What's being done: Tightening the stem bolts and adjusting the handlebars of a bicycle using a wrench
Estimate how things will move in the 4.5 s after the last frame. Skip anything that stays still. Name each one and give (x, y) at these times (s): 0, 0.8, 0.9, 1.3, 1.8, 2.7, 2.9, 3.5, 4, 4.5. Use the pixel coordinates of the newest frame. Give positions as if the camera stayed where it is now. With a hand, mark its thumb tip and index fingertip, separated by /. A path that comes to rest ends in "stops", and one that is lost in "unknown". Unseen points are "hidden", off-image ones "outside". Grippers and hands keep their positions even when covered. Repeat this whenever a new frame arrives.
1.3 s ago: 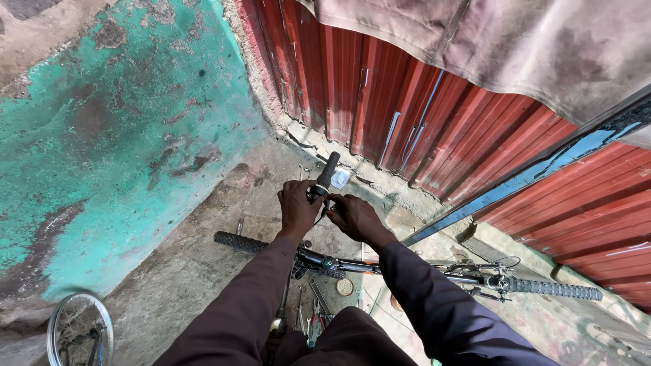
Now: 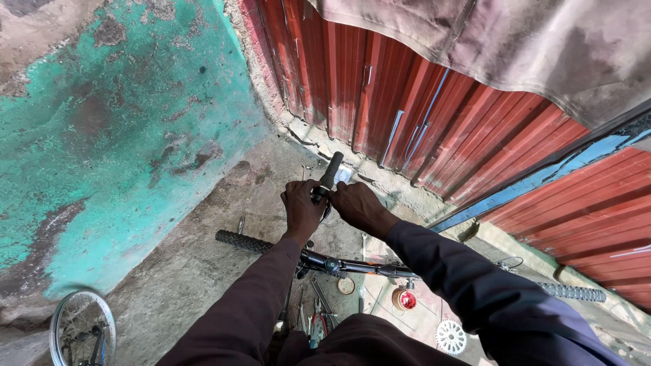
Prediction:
folding hex key multi-tool: (332, 197) (341, 213) (339, 209) (330, 207) (333, 210) (344, 203) (343, 196) (326, 213) (339, 215) (338, 194)
left hand: (324, 198)/(319, 185) (297, 177)/(308, 194) (299, 180)/(307, 194) (302, 177)/(304, 192) (310, 177)/(303, 196) (309, 179)/(304, 196) (310, 180)/(304, 196) (312, 181)/(308, 195) (310, 179)/(294, 191) (309, 182)/(308, 195)
right hand: (339, 206)/(339, 200) (329, 217)/(327, 198) (329, 215)/(326, 196) (326, 221)/(325, 195) (323, 218)/(328, 204) (344, 203)/(346, 198) (350, 192)/(351, 183) (329, 197)/(314, 203) (355, 201)/(333, 212) (341, 183)/(341, 179)

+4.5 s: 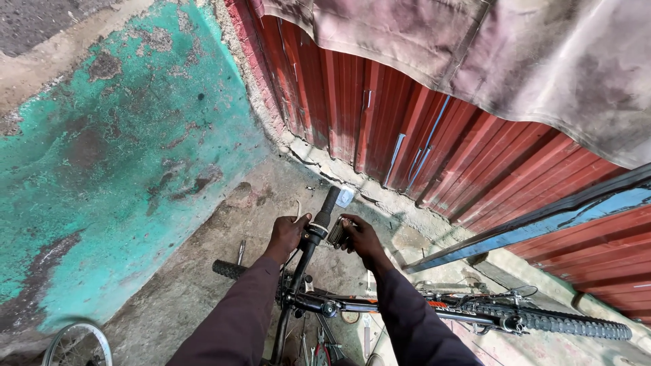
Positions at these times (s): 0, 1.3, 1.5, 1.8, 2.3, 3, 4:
folding hex key multi-tool: (338, 232) (329, 246) (329, 249) (324, 267) (322, 269) (332, 267) (330, 261)
left hand: (308, 216)/(307, 229) (307, 217)/(305, 230) (305, 219)/(303, 233) (307, 220)/(304, 235) (306, 227)/(304, 241) (305, 231)/(304, 243) (305, 234)/(304, 244)
right hand: (341, 221)/(341, 215) (313, 242)/(328, 230) (317, 241)/(320, 238) (320, 251)/(314, 270) (341, 251)/(333, 250) (328, 261)/(332, 265) (325, 262)/(331, 264)

